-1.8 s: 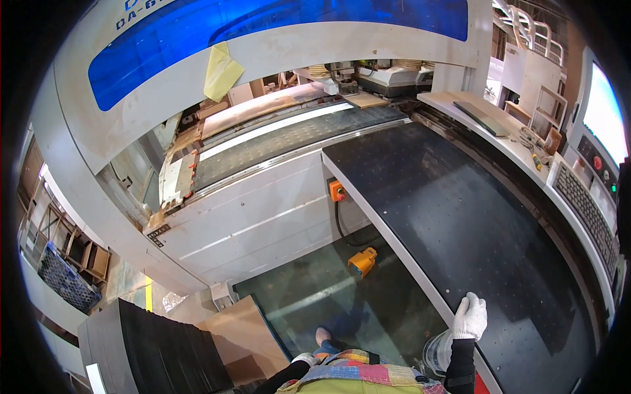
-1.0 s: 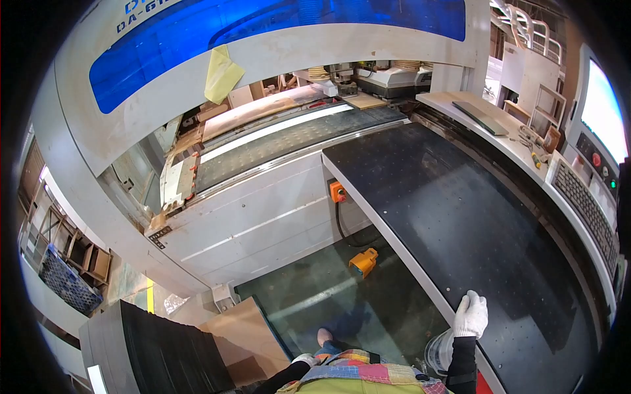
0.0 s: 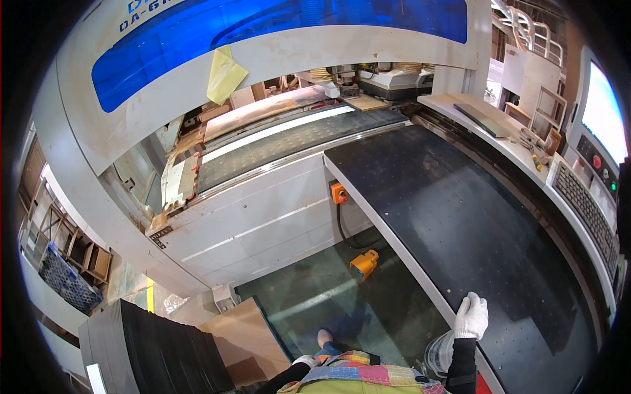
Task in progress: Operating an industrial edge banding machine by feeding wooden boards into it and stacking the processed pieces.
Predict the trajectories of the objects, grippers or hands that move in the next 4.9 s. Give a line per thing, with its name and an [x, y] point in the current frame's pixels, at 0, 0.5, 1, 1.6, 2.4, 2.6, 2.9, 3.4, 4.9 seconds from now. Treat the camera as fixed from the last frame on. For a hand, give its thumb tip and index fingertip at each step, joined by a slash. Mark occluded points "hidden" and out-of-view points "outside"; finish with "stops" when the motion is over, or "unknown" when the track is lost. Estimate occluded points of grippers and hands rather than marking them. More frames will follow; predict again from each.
tan wooden board with dark edges: [366, 102] [366, 102] [366, 102] [366, 102] [366, 102] [366, 102] [436, 133] [462, 145] hidden
left hand: [321, 362]/[314, 364] [322, 362]/[314, 363] [322, 362]/[314, 363] [322, 362]/[314, 363] [369, 258]/[370, 254] [392, 181]/[392, 175] [404, 140]/[398, 132] [409, 158]/[410, 152] [312, 361]/[313, 361]
right hand: [468, 300]/[472, 296] [469, 300]/[472, 295] [469, 300]/[472, 295] [469, 300]/[472, 295] [447, 271]/[442, 271] [458, 255]/[456, 255] [473, 187]/[487, 192] [471, 211]/[485, 213] [327, 323]/[321, 314]

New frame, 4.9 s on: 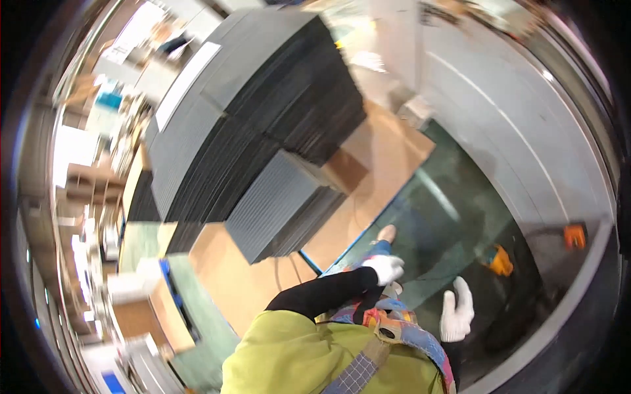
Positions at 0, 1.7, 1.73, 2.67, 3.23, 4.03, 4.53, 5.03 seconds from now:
tan wooden board with dark edges: [274, 204] [478, 166] [489, 170] hidden hidden hidden hidden hidden
left hand: [396, 270]/[395, 266] [346, 153]/[354, 165] [358, 147]/[365, 159] unknown
right hand: [451, 297]/[460, 283] [531, 167]/[532, 175] [543, 177]/[543, 186] unknown

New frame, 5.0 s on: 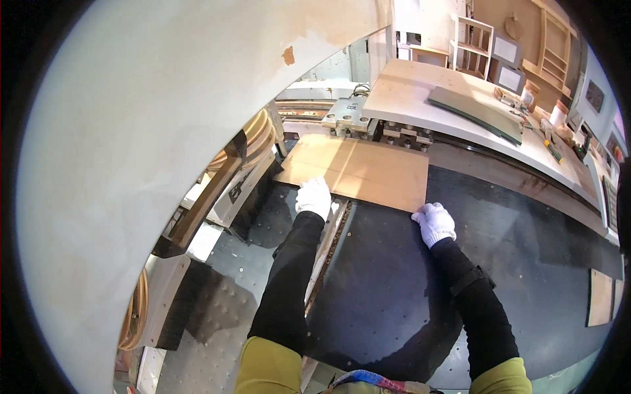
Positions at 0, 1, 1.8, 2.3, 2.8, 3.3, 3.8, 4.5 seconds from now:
tan wooden board with dark edges: [357, 172] [372, 170] [372, 170] [372, 170] hidden hidden hidden hidden
left hand: [321, 188]/[318, 184] [351, 289]/[358, 273] [572, 334]/[573, 319] [582, 315]/[581, 302] unknown
right hand: [415, 216]/[423, 215] [417, 256]/[424, 251] unknown

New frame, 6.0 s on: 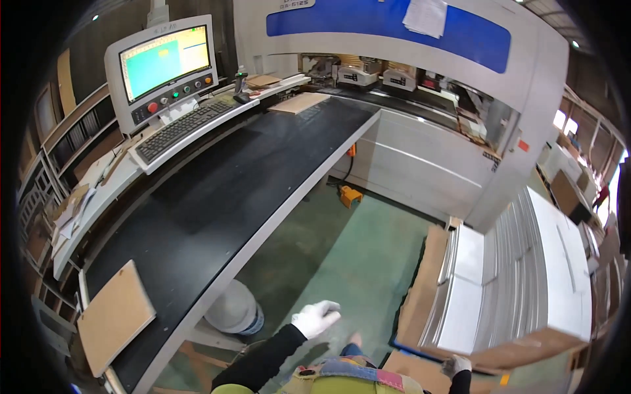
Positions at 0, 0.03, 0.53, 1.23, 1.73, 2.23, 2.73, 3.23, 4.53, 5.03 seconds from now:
tan wooden board with white edges: [300, 102] [300, 102] [300, 102] [300, 102] [300, 106] [305, 138] [266, 205] [186, 241] hidden hidden
left hand: [337, 319]/[334, 311] [341, 301]/[338, 294] [276, 218]/[266, 224] [293, 113]/[286, 117] [294, 116]/[292, 121] [321, 171]/[311, 177] [288, 218]/[279, 226] [185, 274]/[176, 275] [294, 215]/[292, 221] [369, 231]/[363, 237]
right hand: [452, 358]/[450, 359] [454, 345]/[452, 346] [402, 161]/[401, 164] [346, 88]/[346, 89] [321, 98]/[326, 102] [325, 121]/[324, 121] [305, 164]/[305, 162] [238, 195]/[229, 206] [355, 233]/[355, 236] [457, 229]/[466, 224]

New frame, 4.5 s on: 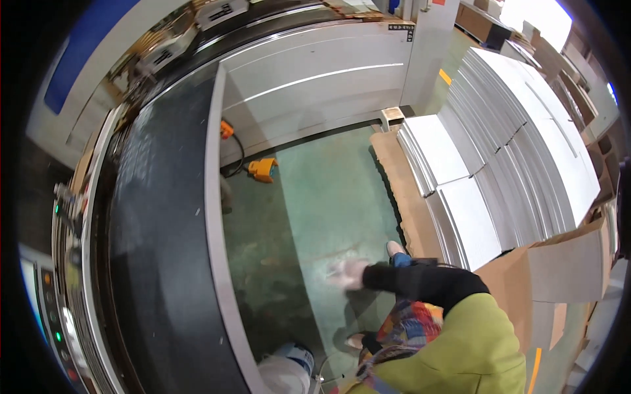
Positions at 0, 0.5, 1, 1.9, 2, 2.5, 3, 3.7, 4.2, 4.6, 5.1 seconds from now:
tan wooden board with white edges: [435, 150] [427, 130] [423, 118] [371, 66] [337, 52] [157, 68] [137, 94] [136, 86] [134, 78] [132, 89] [132, 94]
left hand: [258, 348]/[259, 340] [331, 236]/[329, 243] [344, 233]/[339, 233] [378, 179]/[374, 182] [368, 160]/[362, 166] [193, 143]/[192, 147] [149, 142]/[150, 151] [143, 129]/[143, 137] [153, 123]/[146, 124] stops
right hand: [329, 283]/[328, 274] [407, 129]/[412, 117] [413, 150]/[415, 140] [402, 97]/[389, 95] [376, 90]/[361, 90] [214, 92]/[207, 95] [160, 98]/[158, 100] [155, 99]/[154, 102] [154, 108]/[158, 109] stops

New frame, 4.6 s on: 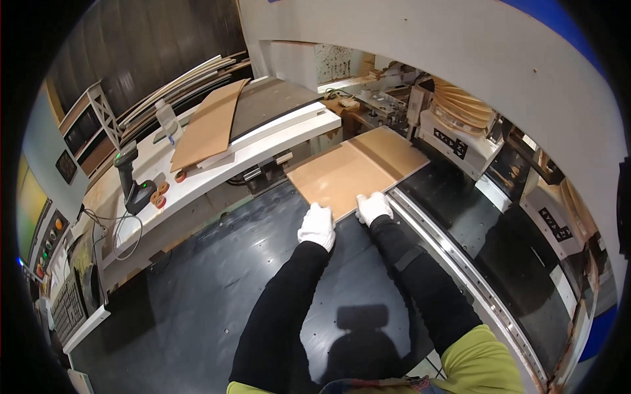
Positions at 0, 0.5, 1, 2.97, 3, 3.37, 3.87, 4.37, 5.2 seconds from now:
left hand: [329, 216]/[323, 215] [330, 221]/[330, 216] [332, 219]/[330, 216] outside outside unknown

